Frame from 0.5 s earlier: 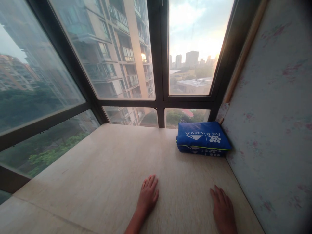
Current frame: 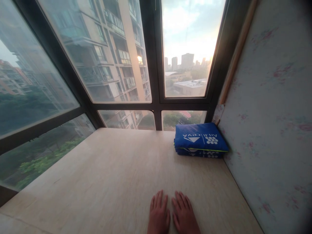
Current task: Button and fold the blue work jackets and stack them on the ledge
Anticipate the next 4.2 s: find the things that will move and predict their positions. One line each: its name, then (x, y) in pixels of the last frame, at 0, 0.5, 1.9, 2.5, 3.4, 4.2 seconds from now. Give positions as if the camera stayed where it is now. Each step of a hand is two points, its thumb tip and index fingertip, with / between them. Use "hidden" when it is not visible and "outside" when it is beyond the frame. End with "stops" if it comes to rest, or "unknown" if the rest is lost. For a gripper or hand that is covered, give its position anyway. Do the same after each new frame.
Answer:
right hand: (176, 212)/(171, 199) (177, 212)/(171, 199) (177, 211)/(171, 199) (178, 212)/(171, 199) (178, 212)/(172, 199) (193, 155)/(195, 151)

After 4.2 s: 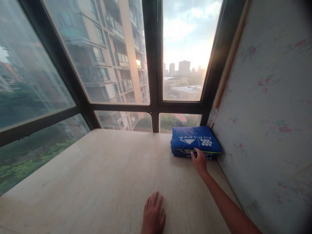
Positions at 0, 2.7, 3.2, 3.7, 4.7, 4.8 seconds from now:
blue work jacket with reflective stripes: (195, 140) (181, 217) (177, 217) (175, 211) (155, 207) (156, 207)
left hand: (159, 211)/(162, 197) (164, 218)/(163, 200) (163, 213)/(166, 210) (154, 192)/(150, 179) (118, 174)/(120, 168) (128, 176)/(129, 171)

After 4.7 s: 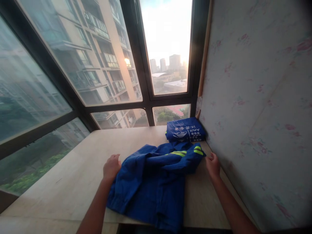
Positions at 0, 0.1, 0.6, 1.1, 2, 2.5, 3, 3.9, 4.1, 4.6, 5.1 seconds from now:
blue work jacket with reflective stripes: (155, 180) (155, 180) (157, 180) (154, 180) (147, 182) (132, 173) (142, 168) (146, 172) (147, 171) stops
left hand: (121, 160)/(122, 156) (130, 161)/(130, 157) (150, 171)/(154, 167) (138, 153)/(140, 151) (141, 198)/(142, 191) (135, 187)/(136, 181) (132, 183)/(132, 178) (148, 186)/(146, 182) (147, 184)/(145, 182) (141, 189)/(144, 182) (144, 186)/(146, 183)
right hand: (206, 154)/(207, 152) (198, 159)/(200, 153) (171, 176)/(167, 173) (195, 159)/(191, 157) (166, 186)/(166, 171) (155, 164)/(152, 157) (167, 173)/(165, 165) (163, 181)/(161, 183) (162, 180)/(161, 178) (149, 190)/(145, 184) (149, 185)/(146, 184)

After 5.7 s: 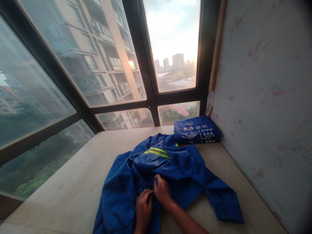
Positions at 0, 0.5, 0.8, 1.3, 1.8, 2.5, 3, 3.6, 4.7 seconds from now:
left hand: (153, 195)/(156, 193) (133, 214)/(140, 207) (147, 190)/(148, 181) (151, 190)/(154, 182) (151, 188)/(151, 183) (151, 188)/(155, 187) (149, 191)/(153, 189) (151, 176)/(153, 169) (154, 176)/(158, 172)
right hand: (157, 182)/(153, 180) (170, 181)/(166, 180) (153, 192)/(150, 188) (157, 185)/(154, 183) (157, 188)/(152, 187) (156, 185)/(153, 184) (158, 174)/(157, 173) (156, 176)/(152, 171) (159, 171)/(156, 171)

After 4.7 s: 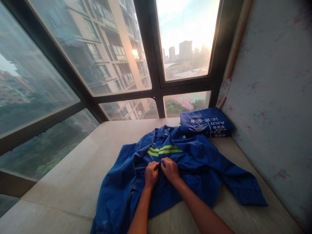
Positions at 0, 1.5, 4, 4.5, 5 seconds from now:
blue work jacket with reflective stripes: (163, 170) (163, 173) (114, 163) (116, 162) (97, 158)
left hand: (158, 167)/(162, 164) (160, 159)/(161, 153) (142, 165)/(141, 156) (156, 159)/(153, 150) (133, 157)/(129, 153)
right hand: (163, 163)/(160, 162) (164, 157)/(162, 156) (147, 144)/(150, 139) (168, 176)/(163, 171) (197, 166)/(193, 165)

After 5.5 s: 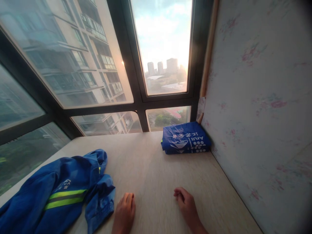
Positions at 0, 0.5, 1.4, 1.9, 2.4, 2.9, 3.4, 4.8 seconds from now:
blue work jacket with reflective stripes: (185, 138) (185, 138) (185, 138) (185, 138) (185, 138) (182, 144) (165, 208) (173, 208)
left hand: (133, 198)/(135, 199) (130, 202)/(135, 203) (132, 200)/(135, 202) (133, 200)/(135, 202) (131, 202)/(135, 203) (131, 201)/(135, 201) (129, 202)/(132, 202) (171, 226)/(167, 205)
right hand: (178, 195)/(174, 196) (178, 198)/(176, 198) (180, 199)/(176, 199) (187, 175)/(183, 172) (186, 141)/(182, 140) (179, 121)/(180, 118) (170, 182)/(164, 176) (217, 187)/(214, 181)

